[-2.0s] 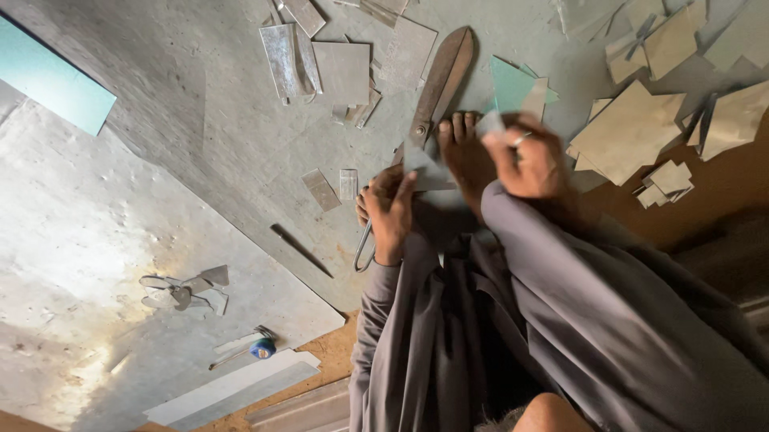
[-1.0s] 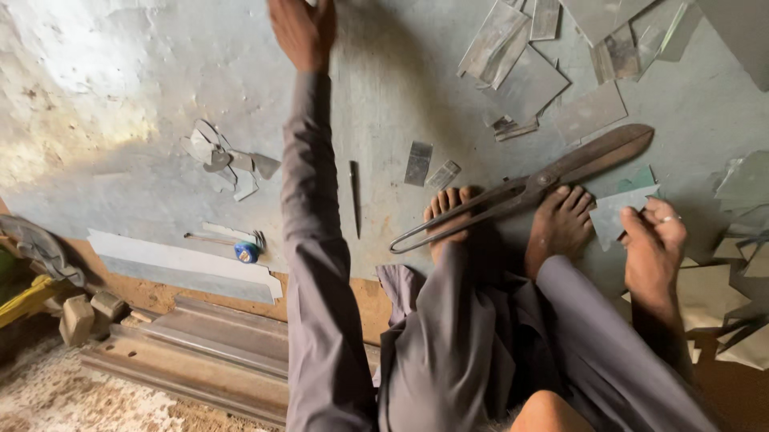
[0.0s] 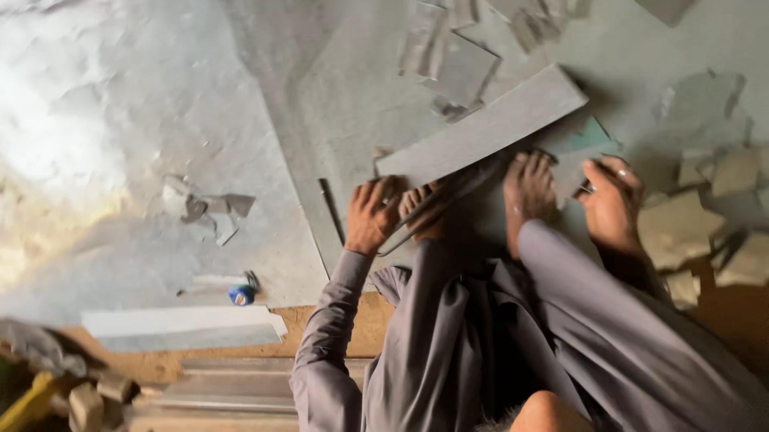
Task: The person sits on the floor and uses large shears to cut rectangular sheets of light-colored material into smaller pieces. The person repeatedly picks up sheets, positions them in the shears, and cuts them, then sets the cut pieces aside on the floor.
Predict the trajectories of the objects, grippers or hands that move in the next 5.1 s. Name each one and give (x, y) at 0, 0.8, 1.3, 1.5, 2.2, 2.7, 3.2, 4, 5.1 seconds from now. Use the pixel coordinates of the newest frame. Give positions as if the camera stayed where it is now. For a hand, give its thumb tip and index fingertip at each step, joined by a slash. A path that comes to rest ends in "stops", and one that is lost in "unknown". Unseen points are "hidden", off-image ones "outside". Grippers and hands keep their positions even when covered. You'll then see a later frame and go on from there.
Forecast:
large metal shears: (471, 178) (471, 178) (471, 178) (471, 178) (471, 178) (471, 178) (471, 178) (471, 178) (506, 163)
long teal and silver sheet strip: (481, 126) (573, 105) (517, 125) (489, 157) (487, 156) (487, 155) (486, 154) (488, 155) (509, 104)
grey triangular metal template: (574, 174) (498, 184) (457, 162) (530, 165) (555, 163) (553, 163) (554, 164) (562, 158) (601, 128)
triangular sheet piece: (582, 168) (687, 146) (687, 146) (687, 146) (687, 146) (687, 146) (687, 146) (687, 146) hidden
left hand: (391, 198)/(401, 178) (487, 190)/(480, 193) (457, 180)/(453, 170) (499, 179)/(508, 157) (535, 187)/(544, 150) (538, 186)/(548, 153) (538, 185)/(549, 155) (527, 195)/(539, 158) (418, 258)/(426, 238)
right hand: (589, 179)/(589, 165) (552, 168)/(555, 158) (597, 132)/(593, 135) (565, 165)/(564, 162) (560, 186)/(575, 151) (560, 186)/(576, 154) (563, 185)/(576, 156) (547, 172)/(556, 162) (590, 135)/(602, 125)

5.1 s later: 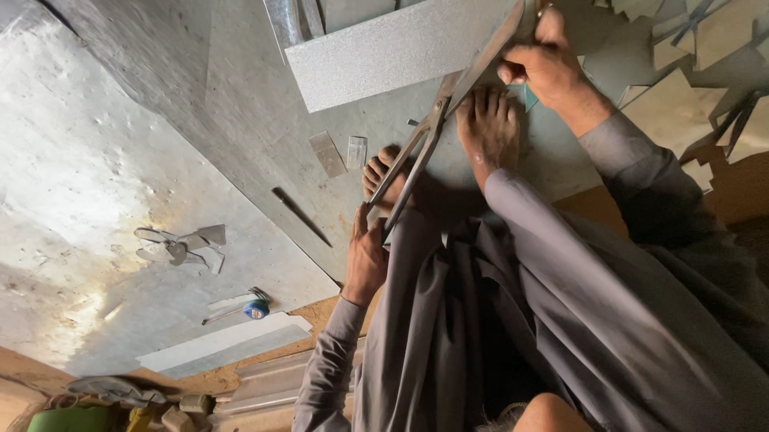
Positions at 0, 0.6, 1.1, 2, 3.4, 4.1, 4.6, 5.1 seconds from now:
large metal shears: (441, 108) (440, 110) (436, 110) (435, 108) (438, 97) (455, 77) stops
long teal and silver sheet strip: (402, 50) (398, 60) (394, 60) (393, 70) (362, 58) (362, 58) (358, 61) (355, 65)
grey triangular metal template: (517, 34) (507, 46) (505, 46) (498, 48) (510, 65) (427, 148) (415, 156) (412, 136)
triangular sheet piece: hidden hidden hidden hidden (500, 71) (559, 72) (544, 48) (544, 48)
left hand: (380, 243)/(381, 220) (373, 250)/(380, 223) (378, 219)/(365, 211) (379, 211)/(365, 213) (393, 206)/(361, 207) (416, 135)/(409, 135) (405, 160)/(409, 139) (398, 140)/(404, 133)
right hand: (507, 47)/(517, 30) (500, 63)/(510, 46) (496, 63)/(501, 31) (487, 68)/(496, 33) (504, 86)/(504, 64) (540, 96)/(562, 89) unknown

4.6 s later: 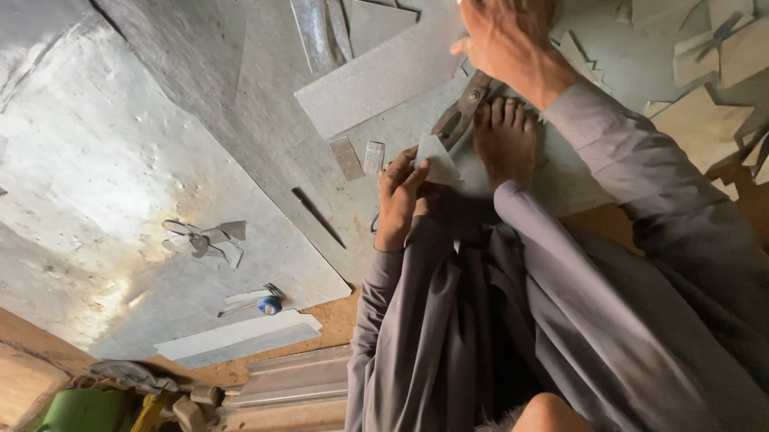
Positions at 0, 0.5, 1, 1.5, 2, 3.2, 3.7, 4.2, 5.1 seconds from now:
large metal shears: (475, 94) (475, 94) (475, 94) (475, 94) (475, 94) (475, 94) (454, 129) (470, 103) (472, 101)
long teal and silver sheet strip: (386, 71) (382, 74) (401, 138) (410, 142) (408, 140) (426, 122) (531, 14) (472, 34) (472, 38)
grey triangular metal template: (435, 162) (432, 143) (471, 118) (485, 126) (486, 123) (503, 113) (577, 16) (534, 64) (532, 68)
left hand: (425, 165)/(430, 146) (419, 146)/(425, 140) (459, 121)/(445, 111) (480, 150)/(469, 119) (477, 147)/(474, 122) (447, 173)/(449, 146) (376, 246)/(379, 231) (398, 242)/(396, 216) (389, 247)/(403, 221)

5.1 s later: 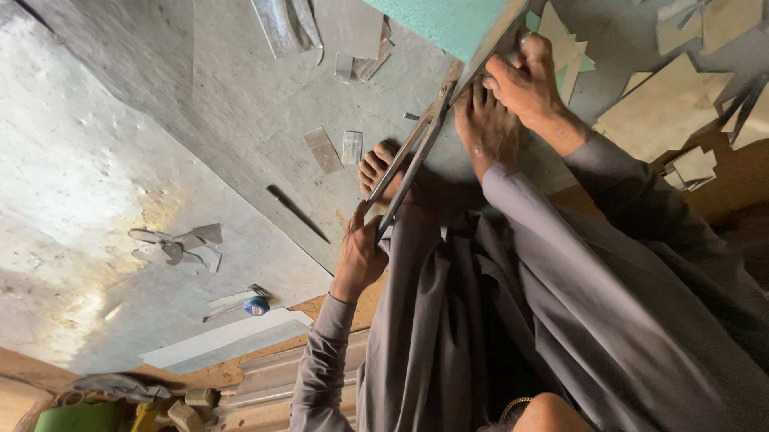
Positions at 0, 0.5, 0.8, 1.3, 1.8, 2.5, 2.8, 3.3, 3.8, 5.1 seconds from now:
large metal shears: (447, 89) (446, 89) (439, 95) (438, 92) (454, 76) (461, 64) stops
long teal and silver sheet strip: (442, 19) (437, 18) (419, 2) outside outside outside outside outside hidden (444, 89)
grey triangular metal template: (509, 48) (509, 46) (504, 47) (492, 44) (496, 103) (526, 57) (526, 57) (507, 75) (372, 130) (492, 84)
triangular sheet piece: hidden hidden hidden hidden (501, 95) (592, 49) (574, 9) (602, 17) stops
left hand: (373, 246)/(385, 218) (373, 235)/(372, 204) (387, 213)/(361, 206) (376, 205)/(355, 203) (397, 181)/(370, 180) (433, 141)/(431, 135) (461, 136)/(455, 133) (467, 142)/(452, 127) (380, 141)/(385, 132) (481, 120)/(477, 72)
right hand: (488, 59)/(502, 74) (486, 55)/(503, 73) (483, 58)/(496, 67) (472, 52)/(486, 62) (496, 120)/(499, 116) (543, 85)/(553, 67) (534, 76)/(555, 41) (509, 85)/(520, 80) unknown

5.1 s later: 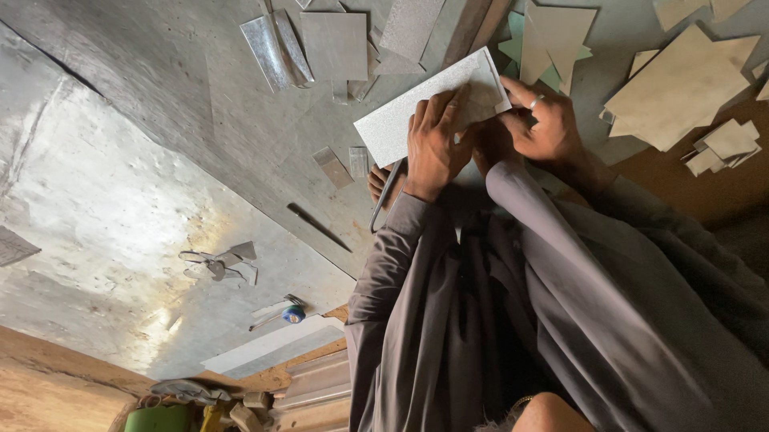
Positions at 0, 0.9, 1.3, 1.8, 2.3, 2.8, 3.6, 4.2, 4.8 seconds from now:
large metal shears: (457, 58) (457, 58) (457, 58) (457, 58) (427, 115) (432, 108) (433, 111) (432, 110) (430, 105)
long teal and silver sheet strip: (427, 110) (425, 106) (425, 103) (430, 91) outside (406, 56) (401, 64) (405, 60) (399, 58)
grey triangular metal template: (479, 96) (483, 91) (486, 82) (492, 74) (499, 52) (507, 28) (502, 38) (499, 42) (489, 34)
left hand: (478, 128)/(466, 83) (483, 121)/(470, 82) (481, 120)/(469, 77) (456, 159)/(441, 122) (370, 241)/(372, 227) (391, 244)/(388, 218) (385, 258)/(400, 229) (392, 223)/(372, 213) (385, 208)/(366, 211)
right hand: (506, 115)/(502, 76) (508, 109)/(500, 76) (491, 104)/(502, 75) (490, 93)/(497, 72) outside (497, 50)/(510, 37) (494, 59)/(510, 61) (491, 60)/(510, 47) (480, 54)/(497, 34)

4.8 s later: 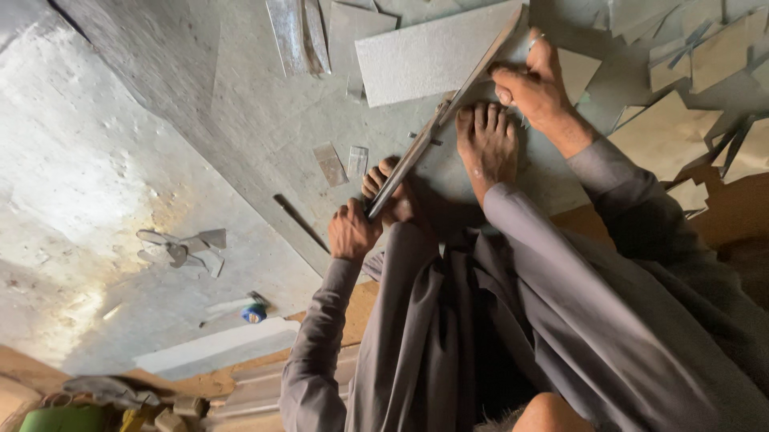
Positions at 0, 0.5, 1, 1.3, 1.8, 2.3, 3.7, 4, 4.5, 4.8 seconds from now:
large metal shears: (442, 112) (438, 111) (441, 109) (453, 109) (461, 86) stops
long teal and silver sheet strip: (433, 56) (418, 62) (409, 55) (409, 55) (409, 55) hidden (418, 122) stops
grey triangular metal template: (509, 54) (498, 59) (505, 61) (518, 76) (416, 142) (413, 181) (469, 119) (470, 119) (474, 119) (466, 117)
triangular sheet piece: hidden hidden (501, 65) (518, 78) (517, 106) (548, 67) stops
left hand: (377, 209)/(357, 210) (378, 210)/(363, 209) (380, 210)/(366, 207) (397, 213)/(364, 217) (435, 139)/(426, 142) (403, 175)/(400, 163) (475, 144)/(459, 114) (473, 143)/(461, 114) (472, 140)/(463, 113) (469, 147)/(464, 117)
right hand: (494, 73)/(512, 57) (485, 81)/(494, 64) (499, 80)/(508, 59) (518, 92)/(533, 88) (514, 121)/(530, 110) unknown

